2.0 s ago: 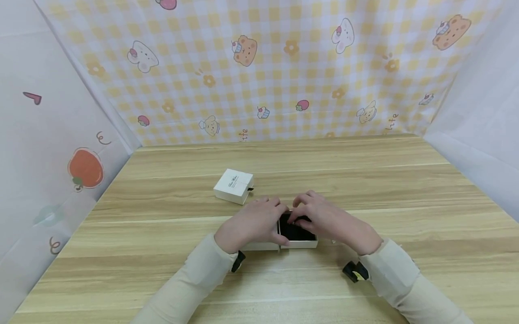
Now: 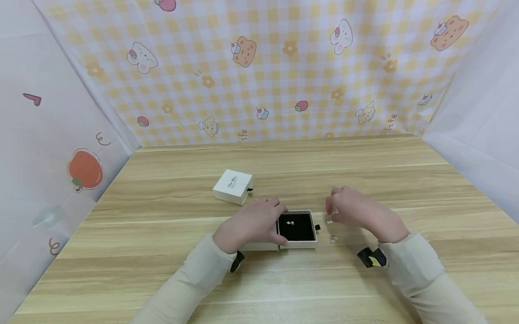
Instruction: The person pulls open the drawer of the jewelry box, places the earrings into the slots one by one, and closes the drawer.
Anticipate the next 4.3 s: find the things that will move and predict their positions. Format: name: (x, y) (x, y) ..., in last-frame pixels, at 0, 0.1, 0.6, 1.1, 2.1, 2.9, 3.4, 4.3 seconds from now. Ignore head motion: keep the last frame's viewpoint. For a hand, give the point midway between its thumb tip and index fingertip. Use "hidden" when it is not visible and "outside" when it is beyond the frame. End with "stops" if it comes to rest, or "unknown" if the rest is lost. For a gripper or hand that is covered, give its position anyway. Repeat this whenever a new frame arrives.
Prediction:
small silver stud earring: (329, 221) (329, 221) (329, 221) (327, 220) (317, 212) (294, 204) stops
left hand: (285, 230) (285, 230) (285, 230) (285, 230) (284, 229) (292, 209) (289, 206) (290, 204)
right hand: (329, 219) (329, 220) (331, 223) (330, 223) (317, 216) (294, 207) stops

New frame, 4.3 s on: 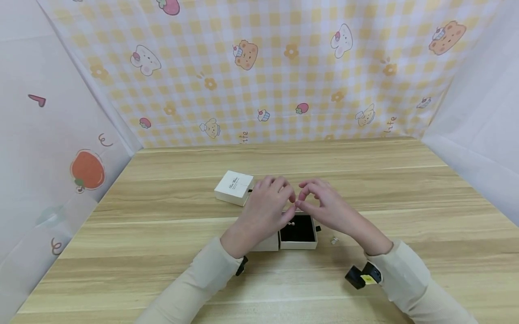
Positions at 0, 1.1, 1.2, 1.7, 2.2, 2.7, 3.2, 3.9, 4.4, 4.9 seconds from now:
small silver stud earring: (296, 204) (296, 201) (296, 201) (297, 202) (296, 205) (296, 207) (297, 209) (294, 226) (291, 230) (290, 232)
left hand: (291, 204) (291, 203) (292, 204) (292, 205) (291, 207) (290, 207) (286, 210) (283, 230) stops
right hand: (297, 205) (298, 205) (298, 205) (299, 204) (297, 208) (297, 210) (297, 212) (293, 229) (292, 232) (292, 233)

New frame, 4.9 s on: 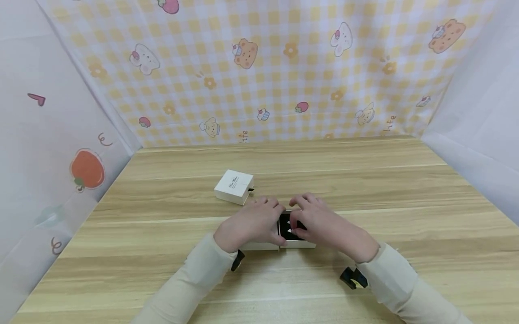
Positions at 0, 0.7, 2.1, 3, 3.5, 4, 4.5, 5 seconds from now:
left hand: (283, 230) (282, 231) (283, 231) (283, 230) (283, 230) (278, 227) (264, 229) (261, 230)
right hand: (292, 232) (292, 233) (290, 225) (291, 231) (291, 224) (299, 222) (300, 228) (301, 228)

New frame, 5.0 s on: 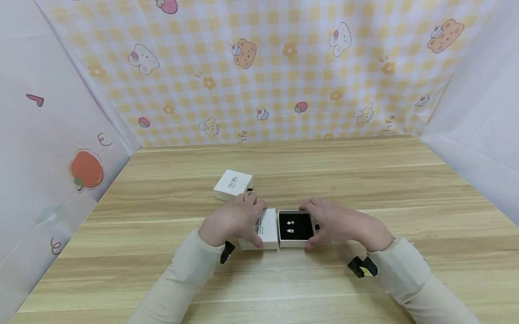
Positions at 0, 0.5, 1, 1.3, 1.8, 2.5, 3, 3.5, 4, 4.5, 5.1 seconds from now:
left hand: (260, 230) (261, 230) (263, 230) (265, 229) (268, 230) (273, 229) stops
right hand: (300, 228) (301, 229) (301, 228) (301, 227) (301, 228) (300, 227) (297, 228) (293, 228) (288, 227) (285, 227) (284, 227)

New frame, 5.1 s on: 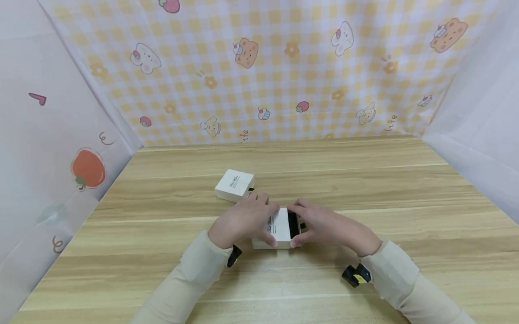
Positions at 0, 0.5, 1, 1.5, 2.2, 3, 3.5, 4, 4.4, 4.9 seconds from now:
right hand: (286, 227) (286, 224) (303, 218) (303, 229) (302, 229) (296, 230) (293, 231) stops

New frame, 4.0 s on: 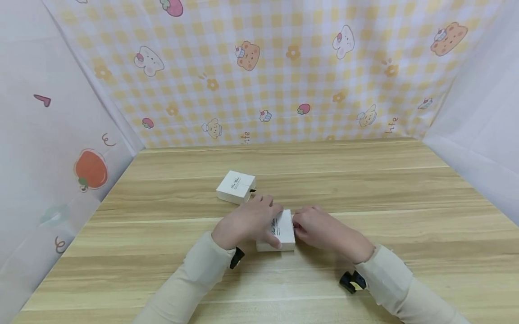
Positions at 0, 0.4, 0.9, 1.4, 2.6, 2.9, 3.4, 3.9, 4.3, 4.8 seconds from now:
white jewelry box with sliding drawer: (277, 229) (277, 229) (276, 229) (277, 229) (281, 230) (281, 224) (283, 221) (285, 220) stops
left hand: (278, 232) (279, 232) (278, 232) (278, 232) (282, 231) (276, 230) (282, 225) (284, 223) (285, 222) (277, 223)
right hand: (294, 232) (293, 233) (292, 230) (292, 219) (295, 231) (297, 231) (297, 233) (294, 230) (295, 234) (296, 233)

